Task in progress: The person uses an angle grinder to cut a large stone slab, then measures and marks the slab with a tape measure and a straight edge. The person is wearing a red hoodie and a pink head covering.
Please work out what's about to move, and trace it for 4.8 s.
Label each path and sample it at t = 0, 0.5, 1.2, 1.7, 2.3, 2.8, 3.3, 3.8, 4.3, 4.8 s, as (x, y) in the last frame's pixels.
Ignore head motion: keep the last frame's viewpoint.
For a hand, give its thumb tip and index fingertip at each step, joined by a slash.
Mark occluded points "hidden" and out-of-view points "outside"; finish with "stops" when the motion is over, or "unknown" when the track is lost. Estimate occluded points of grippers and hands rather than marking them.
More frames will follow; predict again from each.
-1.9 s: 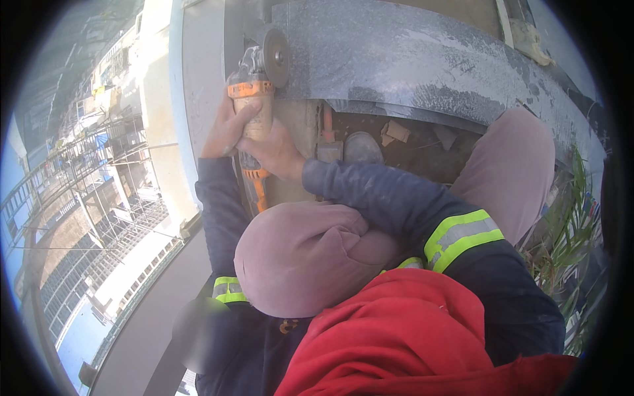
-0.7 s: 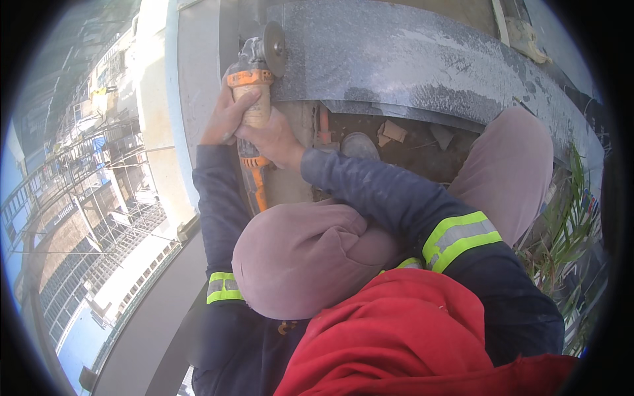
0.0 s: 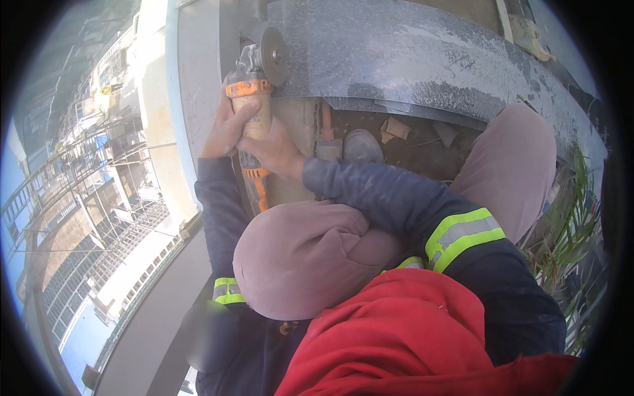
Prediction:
orange angle grinder: (252, 106) (253, 99) (252, 113) (253, 107) (253, 108) (252, 119) (252, 123) (252, 125) stops
left hand: (257, 102)/(241, 78) (256, 91)/(247, 71) (258, 108)/(240, 83) (258, 102)/(242, 77) (259, 103)/(241, 79) (257, 115)/(238, 89) (258, 120)/(238, 92) unknown
right hand: (236, 140)/(241, 118) (236, 131)/(240, 114) (238, 145)/(239, 127) (239, 140)/(241, 118) (238, 142)/(241, 122) (237, 154)/(240, 131) (236, 157)/(241, 133) (236, 160)/(242, 134) (238, 163)/(244, 136) (236, 164)/(245, 139)

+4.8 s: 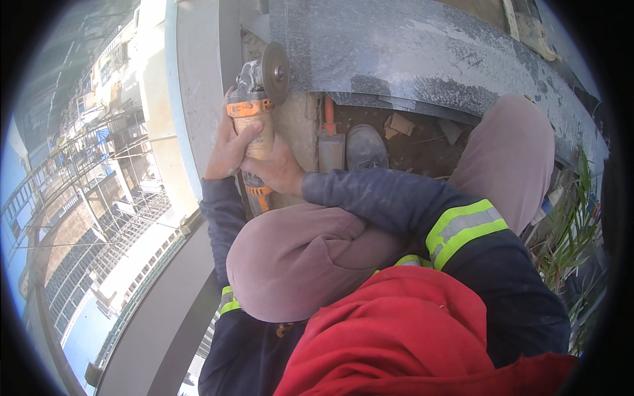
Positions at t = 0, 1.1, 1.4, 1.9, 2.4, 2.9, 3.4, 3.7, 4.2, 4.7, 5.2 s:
orange angle grinder: (253, 126) (254, 129) (254, 125) (253, 107) (253, 104) (253, 102) (251, 115) (252, 111) (255, 106) (253, 123) (254, 115)
left hand: (260, 122)/(238, 92) (260, 126)/(241, 94) (260, 121)/(242, 91) (256, 101)/(249, 79) (255, 98)/(249, 78) (256, 95)/(249, 75) (255, 110)/(245, 85) (255, 105)/(249, 85) (256, 101)/(249, 80) (258, 119)/(243, 90) (256, 109)/(249, 86)
right hand: (236, 161)/(246, 135) (240, 163)/(246, 138) (241, 158)/(245, 133) (238, 144)/(246, 121) (239, 138)/(241, 117) (239, 137)/(243, 118) (238, 149)/(244, 124) (238, 146)/(245, 122) (241, 142)/(245, 121) (237, 158)/(247, 134) (241, 149)/(245, 126)

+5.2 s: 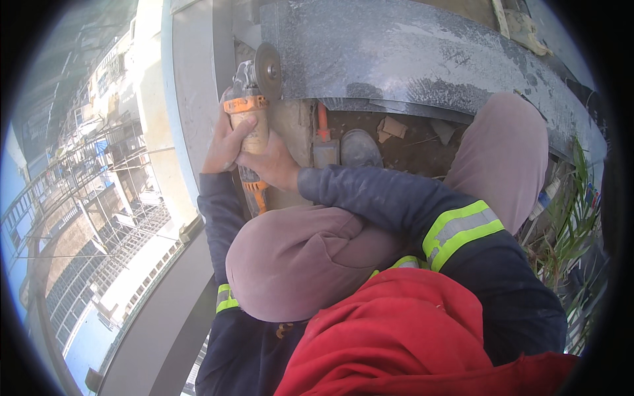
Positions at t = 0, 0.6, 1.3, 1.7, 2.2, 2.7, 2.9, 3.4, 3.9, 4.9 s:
orange angle grinder: (250, 122) (249, 131) (250, 140) (251, 140) (250, 137) (230, 130) (233, 100) (270, 98) (271, 100) (271, 94)
left hand: (251, 116)/(244, 94) (254, 127)/(238, 99) (254, 135)/(239, 106) (255, 136)/(240, 106) (255, 134)/(240, 105) (234, 125)/(212, 95) (229, 97)/(226, 77) (263, 109)/(268, 104) (256, 111)/(261, 110) (241, 110)/(257, 100)
right hand: (237, 155)/(241, 134) (237, 166)/(240, 142) (236, 174)/(244, 149) (237, 175)/(246, 149) (237, 173)/(246, 146) (224, 171)/(230, 139) (226, 144)/(239, 112) (259, 130)/(284, 109) (255, 127)/(284, 113) (259, 122)/(284, 97)

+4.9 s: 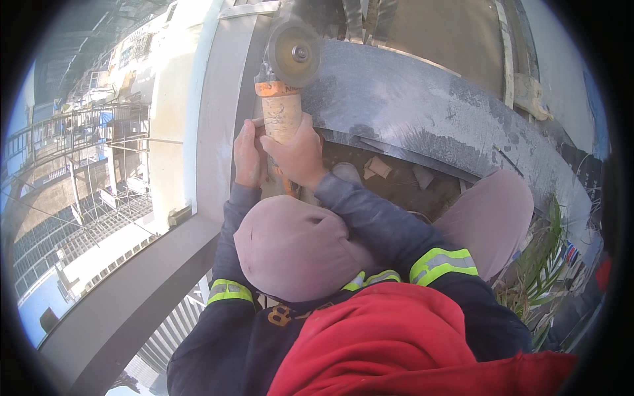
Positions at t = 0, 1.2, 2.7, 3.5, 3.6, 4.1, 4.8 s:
orange angle grinder: (282, 116) (463, 62) (568, 250) (544, 267) (547, 256) (554, 225) (555, 232)
grey triangular stone shard: (423, 176) hidden (418, 179) (426, 181) (399, 148) (224, 123) (265, 103)
left hand: (254, 122)/(269, 118) (447, 131)/(429, 108) (399, 202)/(406, 196) (412, 189)/(415, 177) (402, 156)/(383, 155) (232, 123)/(223, 132) (279, 125)/(261, 111)
right hand: (267, 136)/(291, 121) (451, 58)/(452, 60) (570, 239)/(566, 241) (541, 259)/(534, 266) (543, 249)/(537, 255) (550, 224)/(544, 228) (552, 224)/(547, 226)

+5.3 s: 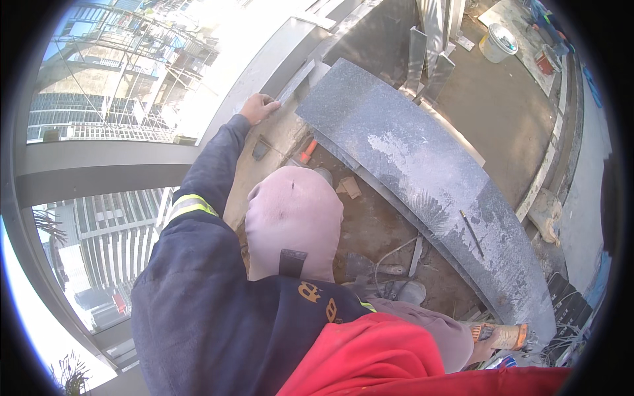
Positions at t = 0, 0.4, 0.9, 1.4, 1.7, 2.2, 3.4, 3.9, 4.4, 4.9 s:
orange angle grinder: (500, 336) (504, 330) (529, 326) (533, 122) (406, 69) (375, 76) (408, 88) (558, 159) (513, 329) (448, 366)
thin grey stone strip: (295, 82) (473, 130) (512, 153) stops
left hand: (278, 104)/(274, 108) (377, 53)/(370, 54) (333, 142)/(333, 137) (370, 162)/(382, 159) (371, 129)/(388, 132) (309, 115)/(314, 111) (303, 125)/(308, 121) (315, 113)/(316, 104) (341, 68)/(331, 53) (385, 110)/(387, 87)
right hand: (497, 320)/(494, 322) (503, 324)/(500, 325) (531, 321)/(530, 318) (538, 125)/(532, 122) (412, 72)/(420, 66) (388, 88)/(398, 84) (422, 100)/(430, 102) (562, 162)/(564, 163) (513, 319)/(512, 322) (445, 356)/(438, 364)

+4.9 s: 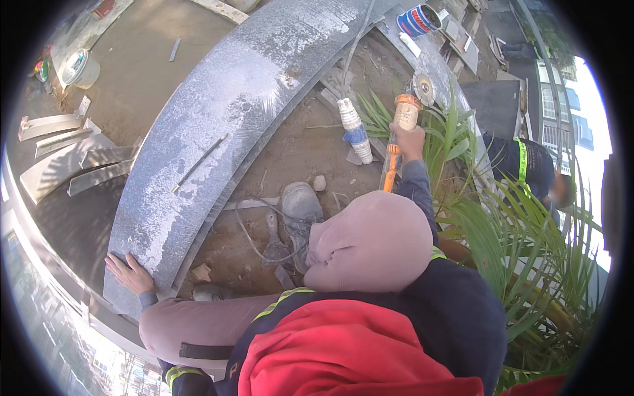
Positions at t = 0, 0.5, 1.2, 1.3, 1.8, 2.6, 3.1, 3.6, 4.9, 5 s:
grey power cord: (352, 54) (352, 54) (352, 54) (352, 54) (409, 50) (387, 38) (387, 38) (387, 38) hidden hidden
left hand: (126, 255)/(108, 254) (125, 264)/(110, 260) (126, 266)/(113, 264) (125, 266)/(113, 263) (125, 265)/(112, 263) (128, 266)/(113, 263) (128, 265)/(114, 262) (127, 252)/(111, 251) (269, 349)/(263, 359) (269, 353)/(256, 367)
right hand: (392, 124)/(404, 128) (385, 123)/(399, 131) (355, 93)/(376, 81) (336, 75)/(355, 58) (396, 55)/(402, 48) (352, 54)/(366, 43) (281, 83)/(284, 64) (293, 74)/(293, 54) (201, 140)/(199, 133) (197, 143)/(196, 136)

